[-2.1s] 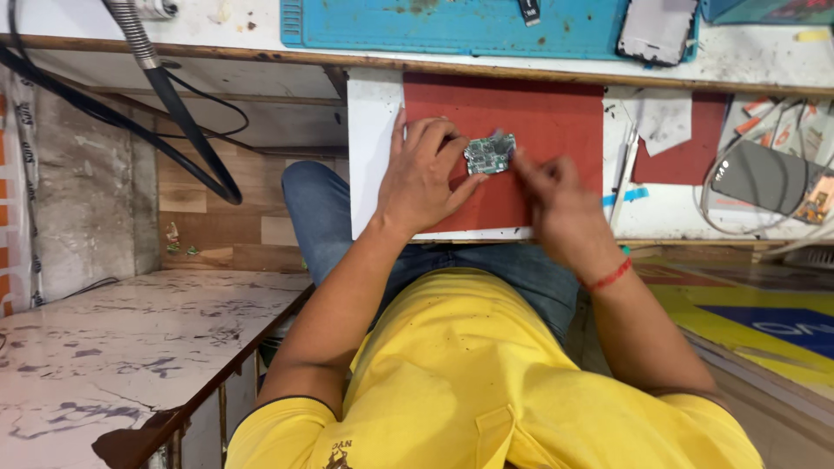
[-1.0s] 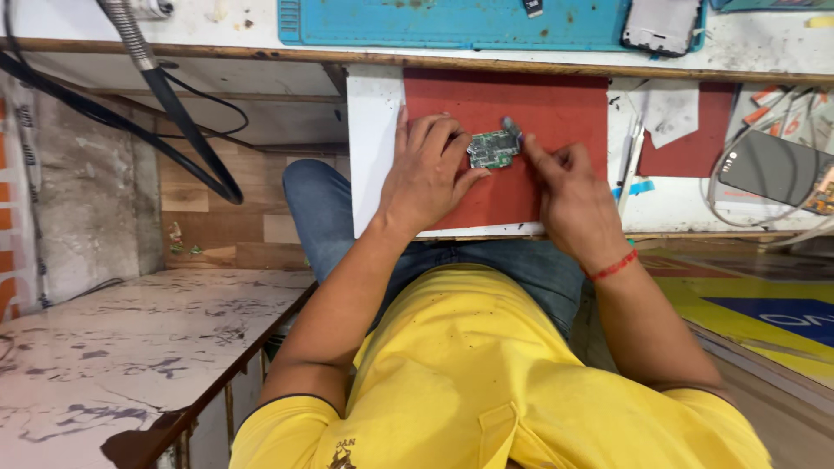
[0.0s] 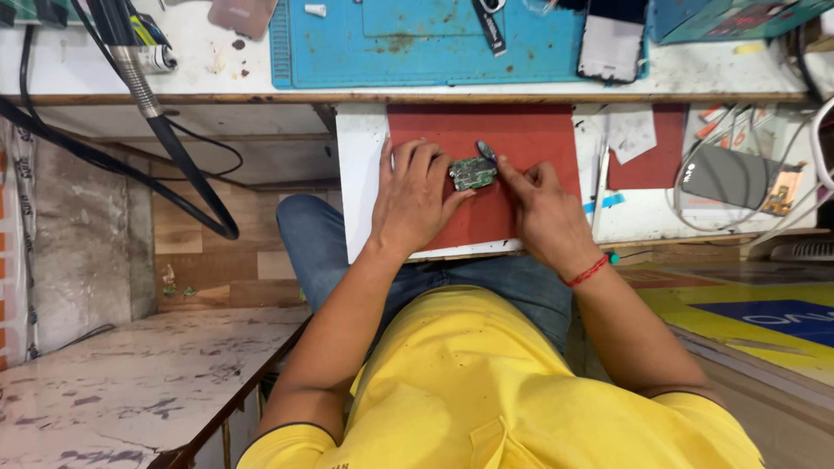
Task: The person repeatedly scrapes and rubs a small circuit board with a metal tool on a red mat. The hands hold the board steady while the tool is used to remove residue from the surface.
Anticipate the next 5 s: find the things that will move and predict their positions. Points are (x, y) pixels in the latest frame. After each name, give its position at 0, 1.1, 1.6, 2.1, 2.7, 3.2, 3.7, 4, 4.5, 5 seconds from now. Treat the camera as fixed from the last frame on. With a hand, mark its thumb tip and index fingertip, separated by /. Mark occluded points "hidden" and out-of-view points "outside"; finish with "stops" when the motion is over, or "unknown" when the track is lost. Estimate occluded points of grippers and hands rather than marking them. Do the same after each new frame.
purple-handled cleaning brush: (493, 158) (472, 194) (473, 199) (474, 195) (493, 176) (496, 168) stops
right hand: (525, 203)/(500, 163) (510, 223)/(484, 190) (513, 230)/(481, 191) (510, 227)/(483, 190) (525, 219)/(502, 183) (526, 208)/(502, 172) (523, 206)/(502, 169) (521, 213)/(498, 174) (523, 209)/(500, 173) (528, 210)/(502, 169)

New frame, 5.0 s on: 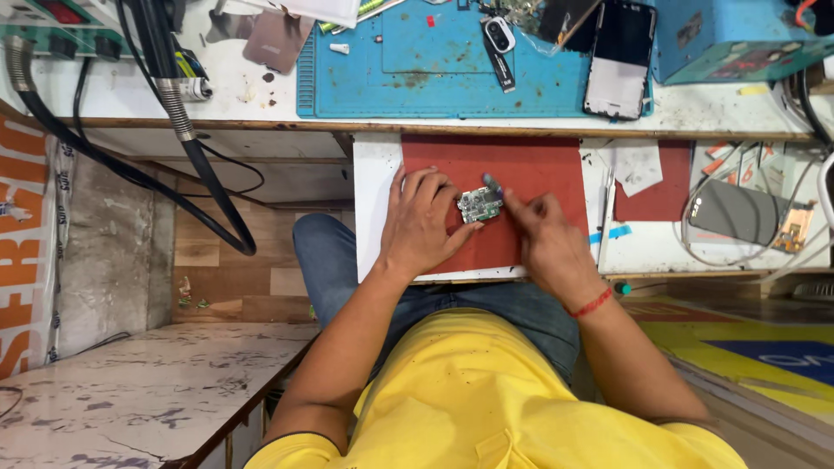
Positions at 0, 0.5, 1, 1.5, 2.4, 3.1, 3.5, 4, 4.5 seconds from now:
purple-handled cleaning brush: (498, 191) (494, 193) (503, 188) (500, 189) (477, 211) (484, 209) (499, 188) (501, 186) (489, 202)
right hand: (532, 233)/(507, 193) (530, 240)/(507, 199) (526, 225)/(509, 190) (526, 228)/(505, 192) (509, 242)/(486, 210) (517, 241)/(492, 207) (524, 235)/(500, 198) (525, 241)/(500, 200) (518, 241)/(491, 206)

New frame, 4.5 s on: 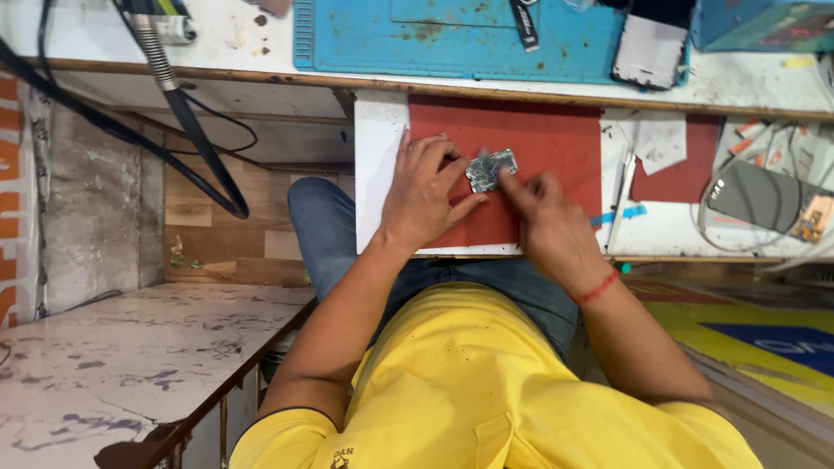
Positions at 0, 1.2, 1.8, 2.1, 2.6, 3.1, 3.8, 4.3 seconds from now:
purple-handled cleaning brush: (498, 172) (486, 183) (510, 163) (510, 155) (532, 154) (512, 150) (498, 172) (508, 154)
left hand: (481, 199)/(468, 161) (482, 194)/(466, 155) (485, 196)/(467, 153) (481, 189)/(464, 151) (483, 189)/(466, 150) (479, 182)/(467, 151) (482, 190)/(466, 150) (481, 192)/(464, 152)
right hand: (527, 215)/(500, 176) (526, 210)/(501, 173) (533, 203)/(514, 167) (533, 209)/(507, 166) (549, 197)/(530, 149) (532, 199)/(509, 160) (523, 209)/(504, 172) (532, 202)/(508, 162)

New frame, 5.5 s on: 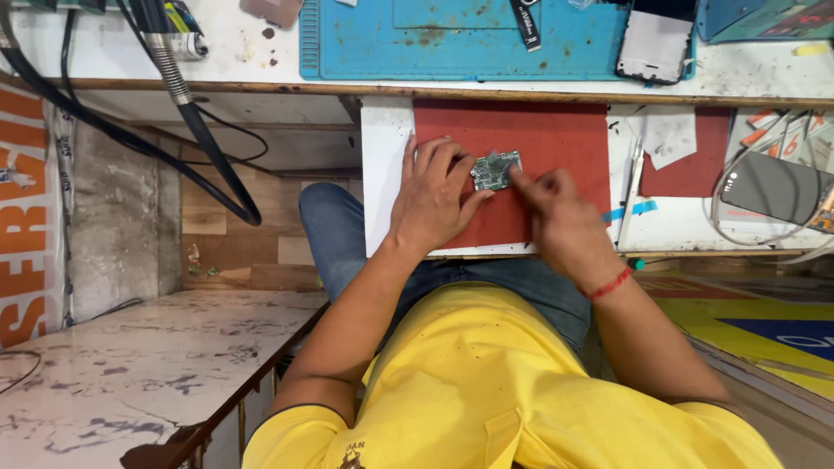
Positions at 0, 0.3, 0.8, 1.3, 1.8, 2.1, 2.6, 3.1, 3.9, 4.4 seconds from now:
purple-handled cleaning brush: (506, 171) (514, 153) (512, 152) (517, 152) (519, 162) (501, 185) (491, 188) (491, 190) (494, 191) (495, 177)

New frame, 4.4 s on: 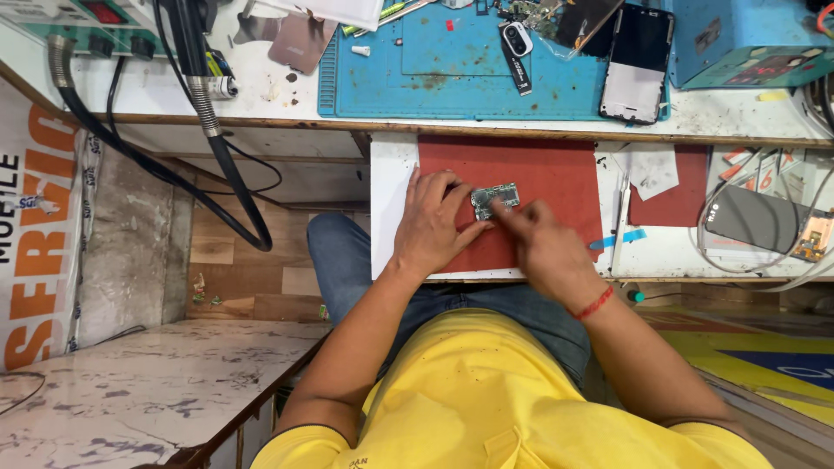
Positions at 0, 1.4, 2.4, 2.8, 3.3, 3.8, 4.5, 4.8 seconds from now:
purple-handled cleaning brush: (490, 202) (486, 210) (486, 207) (502, 189) stops

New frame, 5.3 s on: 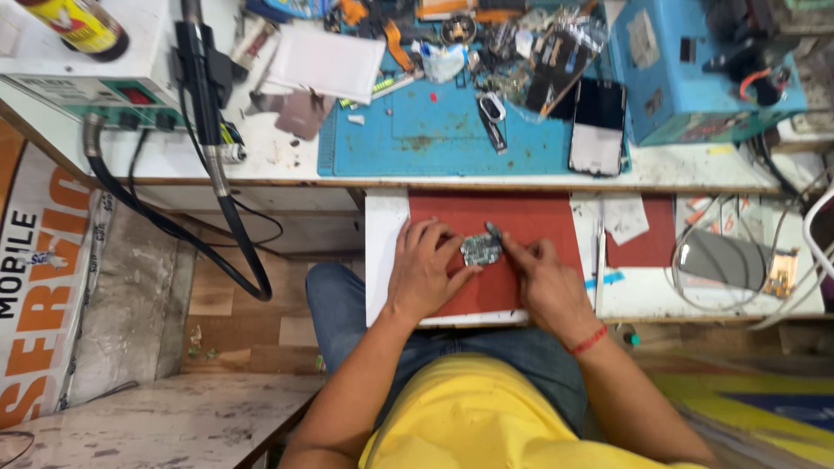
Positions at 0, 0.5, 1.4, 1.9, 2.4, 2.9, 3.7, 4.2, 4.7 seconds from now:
purple-handled cleaning brush: (498, 236) (494, 235) (480, 255) (489, 248) (500, 240) (496, 238) (481, 265) stops

